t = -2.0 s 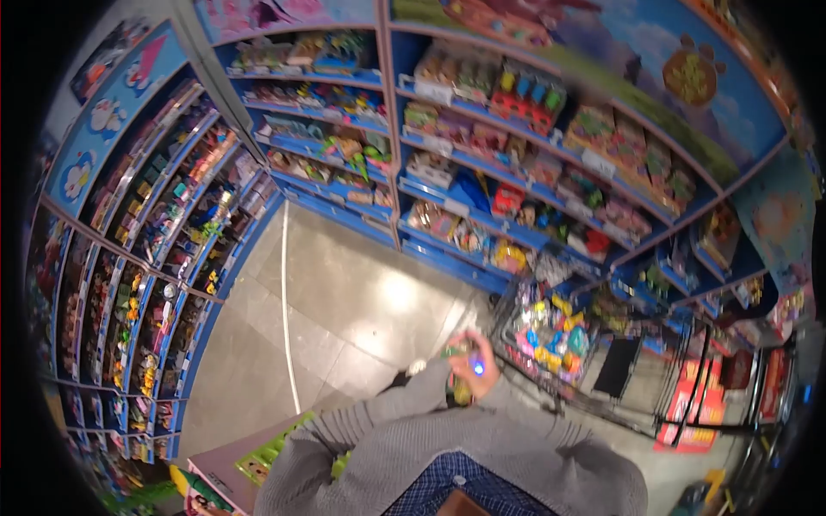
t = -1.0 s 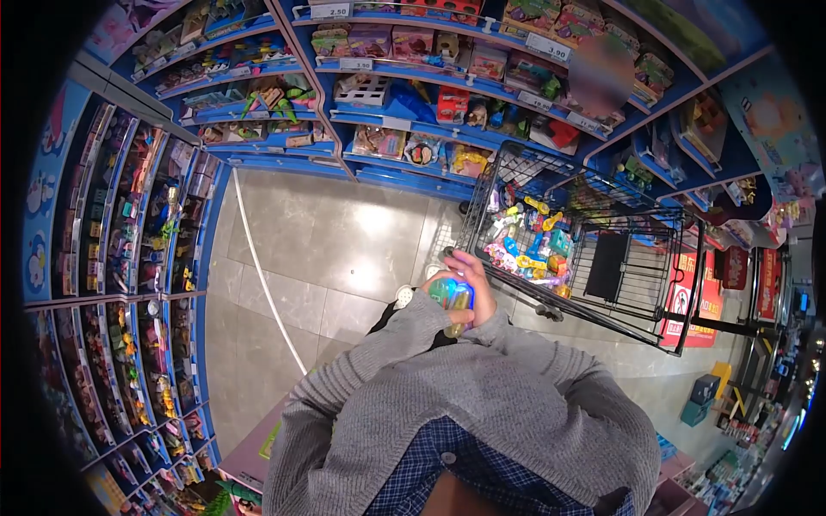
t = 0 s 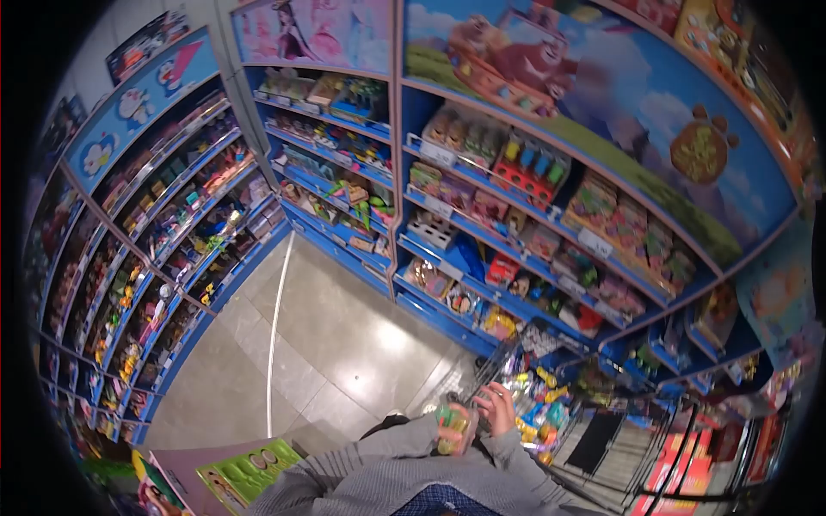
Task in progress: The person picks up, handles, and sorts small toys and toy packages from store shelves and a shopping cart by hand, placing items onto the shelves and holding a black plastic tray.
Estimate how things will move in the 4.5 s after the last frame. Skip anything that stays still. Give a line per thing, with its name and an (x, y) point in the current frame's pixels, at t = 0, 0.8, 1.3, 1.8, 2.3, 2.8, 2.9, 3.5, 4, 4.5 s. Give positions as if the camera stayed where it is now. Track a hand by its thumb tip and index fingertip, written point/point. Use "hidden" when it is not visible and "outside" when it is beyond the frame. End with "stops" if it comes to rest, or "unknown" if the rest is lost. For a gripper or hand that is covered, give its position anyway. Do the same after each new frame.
black wire shopping cart: (581, 426) (558, 408) (541, 418) (506, 391) (459, 362) (406, 338) (384, 322) (316, 256) (306, 223) (270, 154)
pink translucent toy car: hidden (332, 405) (283, 326) (255, 263) (239, 217) (209, 204) (206, 199) (220, 167) (237, 144) (240, 137)
yellow translucent toy car: hidden (319, 411) (272, 336) (244, 273) (231, 223) (203, 209) (200, 204) (214, 173) (231, 148) (234, 139)
green translucent toy car: hidden (309, 397) (265, 322) (240, 262) (231, 217) (205, 202) (204, 197) (218, 167) (235, 143) (240, 134)
right hand: (488, 399)/(493, 383) (502, 362)/(516, 364) (480, 380)/(487, 380) (445, 363)/(450, 366) (405, 330)/(409, 336) (358, 318)/(361, 322) (338, 306)/(339, 311) (281, 252)/(289, 258) (282, 223)/(290, 231) (271, 166)/(279, 165)

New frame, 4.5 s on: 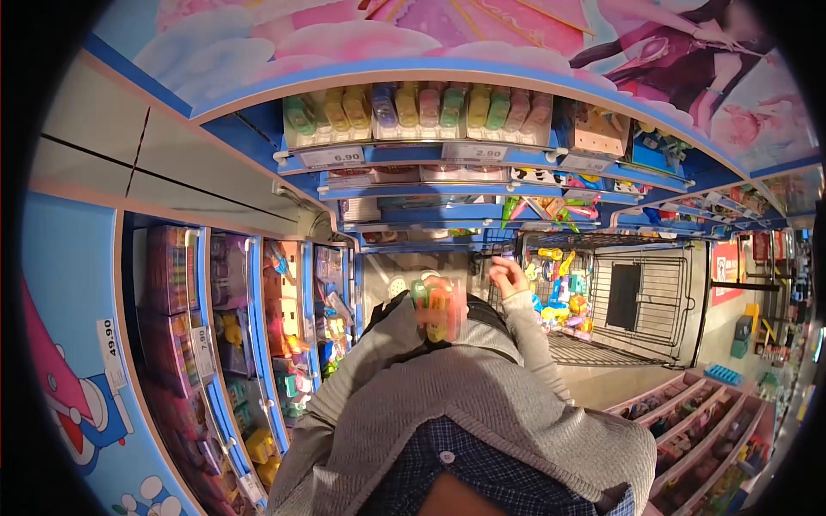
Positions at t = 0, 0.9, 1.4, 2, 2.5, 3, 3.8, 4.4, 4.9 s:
pink translucent toy car: (456, 308) (468, 289) (495, 242) (493, 233) (545, 180) (537, 127) stops
pale pink translucent toy car: hidden (444, 318) (440, 315) (440, 310) (441, 312) (436, 316) (437, 314) (440, 308) (513, 170)
yellow translucent toy car: (436, 320) (424, 321) stops
green translucent toy car: (419, 295) (410, 294) (404, 293) (405, 285) (404, 287) (399, 293) (400, 290) stops
left hand: (441, 328)/(449, 300) (434, 319)/(441, 297) (425, 320)/(438, 292) (424, 311)/(438, 285) (424, 314)/(441, 287) (420, 316)/(434, 291) (424, 316)/(433, 286) (427, 312)/(435, 291) (422, 317)/(435, 296)
right hand: (494, 276)/(497, 261) (483, 278)/(465, 259) (514, 256)/(486, 240) (506, 242)/(484, 227) (551, 184)/(571, 160) (543, 132)/(553, 121) (546, 150)/(555, 139) (438, 325)/(448, 288) (526, 183)/(536, 162)

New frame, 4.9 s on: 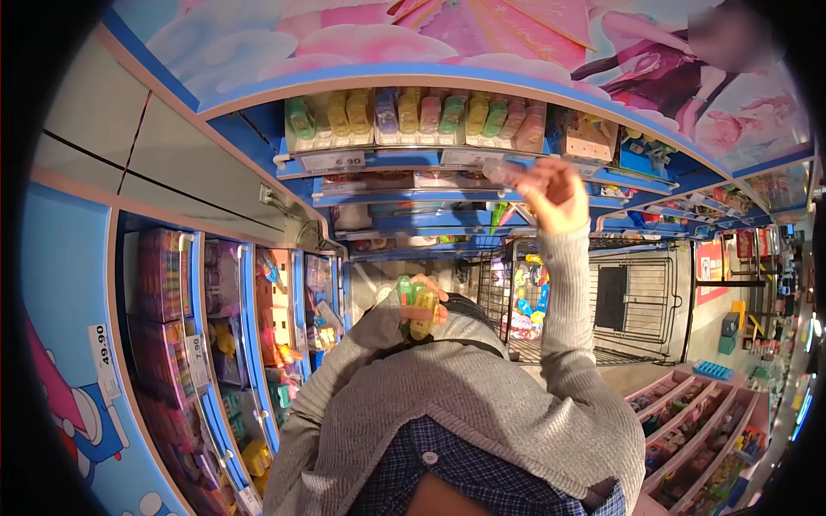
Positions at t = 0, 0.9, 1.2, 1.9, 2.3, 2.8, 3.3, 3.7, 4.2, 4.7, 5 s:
pale pink translucent toy car: (511, 174) (522, 132) (516, 131) stops
yellow translucent toy car: (422, 319) (420, 321) (426, 314) (433, 296) (440, 268) (485, 126) (480, 128) (474, 123) stops
yellow light-up toy car: hidden hidden hidden hidden (428, 311) (427, 311) (430, 305) (429, 295) (427, 292) (430, 276) (471, 159)
left hand: (424, 319)/(435, 298) (424, 317)/(430, 296) (422, 308)/(428, 293) (423, 288)/(432, 289) (420, 293)/(427, 290) (419, 297)/(426, 294) (423, 311)/(436, 280) (428, 304)/(431, 267) (421, 295)/(424, 270) (415, 282)/(421, 276) (419, 282)/(425, 280)
right hand: (524, 187)/(532, 167) (539, 139)/(533, 124) (516, 192)/(513, 175) (440, 297)/(429, 272) (449, 260)/(453, 236) (484, 130)/(496, 117) (485, 131)/(492, 120) (434, 277)/(433, 264) (438, 308)/(435, 276) (437, 285)/(438, 269) (486, 163)/(503, 141)

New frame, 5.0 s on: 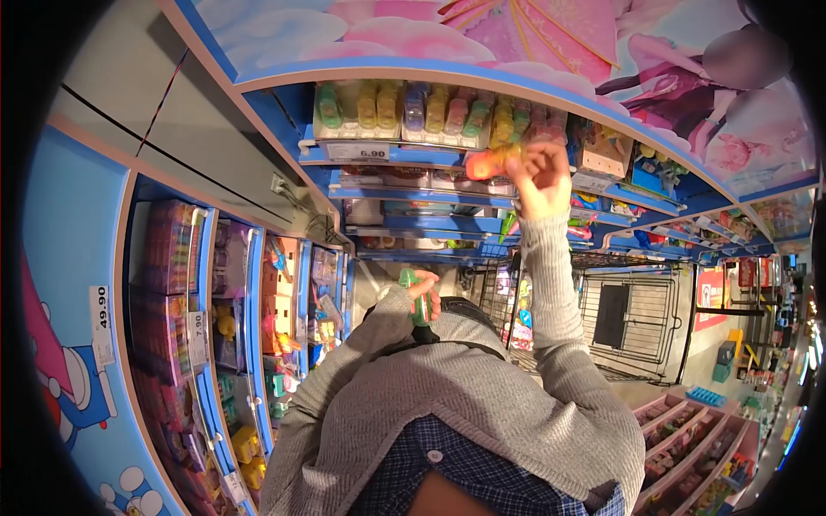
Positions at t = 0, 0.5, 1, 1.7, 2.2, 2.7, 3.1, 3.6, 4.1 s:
yellow light-up toy car: (494, 161) (442, 119) (437, 119) stops
green translucent toy car: (421, 310) (416, 308) (418, 302) (420, 298) (501, 143) (476, 129) stops
green translucent toy car: (407, 280) (401, 281) (405, 281) (398, 278) (405, 277) (401, 280) (410, 289) (415, 275) (468, 208)
left hand: (431, 279)/(435, 278) (425, 284)/(429, 278) (424, 303)/(426, 272) (414, 270)/(421, 280) (421, 270)/(420, 285) (415, 276)/(415, 287) (394, 269)/(416, 277) (406, 269)/(418, 257) (414, 270)/(425, 263)
right hand: (508, 167)/(526, 147) (440, 129)/(451, 114) (444, 133)/(451, 116) (436, 308)/(427, 294) (503, 153)/(521, 137) (485, 133)/(496, 119) (505, 154)/(498, 137) (430, 295)/(424, 261) (483, 215)/(495, 197)

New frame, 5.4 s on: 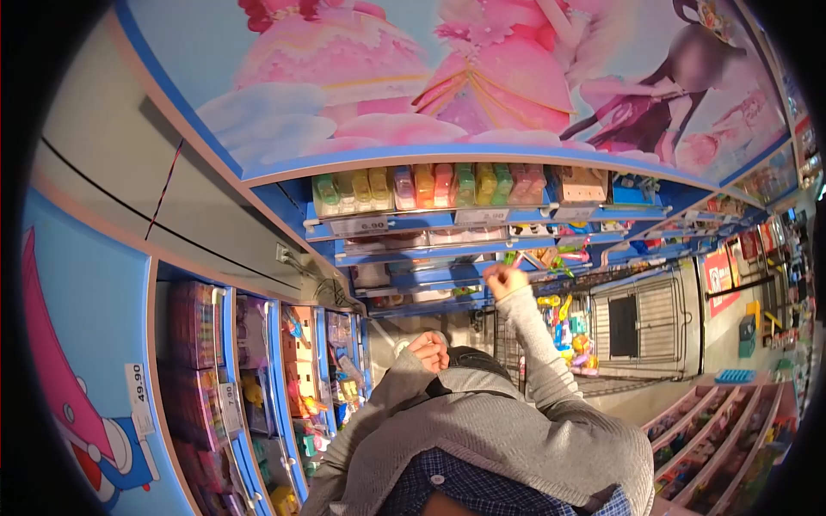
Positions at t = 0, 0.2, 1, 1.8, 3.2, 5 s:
black wire shopping cart: (601, 328) (601, 328) (602, 338) (607, 356) (572, 341) hidden
left hand: (435, 344)/(437, 340) (436, 351)/(435, 354) (421, 380)/(423, 379) (447, 440)/(448, 440) (465, 386)/(454, 378) unknown
right hand: (492, 273)/(489, 273) (475, 323)/(473, 330) (521, 374)/(534, 364) (507, 407)/(522, 378) (489, 383)/(497, 366) (516, 337)/(515, 314)

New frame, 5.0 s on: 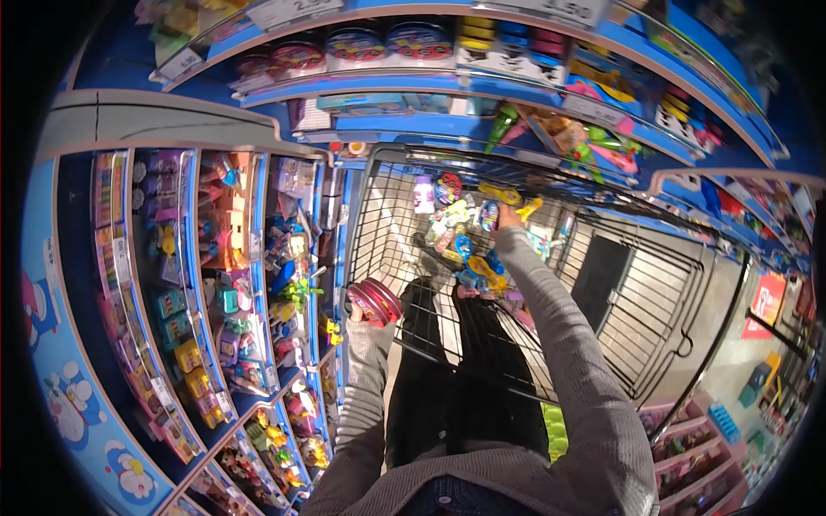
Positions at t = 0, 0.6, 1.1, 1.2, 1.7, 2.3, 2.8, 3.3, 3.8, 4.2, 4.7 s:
black wire shopping cart: hidden hidden hidden hidden (551, 259) (551, 259) (551, 259) (591, 300) (609, 294) (595, 305) (595, 305)
stack of round red toy tins: hidden hidden hidden hidden (383, 312) (313, 333) (353, 368) (393, 388) (328, 333) (241, 276) (241, 241)
stack of round blue toy tins: (490, 215) (481, 230) (444, 201) (441, 200) (455, 212) (463, 311) (489, 322) (494, 333) (490, 308) (486, 329) (471, 328)
right hand: (490, 236)/(501, 206) (479, 226)/(483, 215) (439, 191)/(447, 185) (436, 192)/(444, 185) (456, 206)/(464, 202) (463, 310)/(459, 307) (494, 317)/(493, 313) (494, 330)/(490, 328) (496, 297)/(490, 301) (488, 317)/(485, 309) (474, 320)/(479, 298)

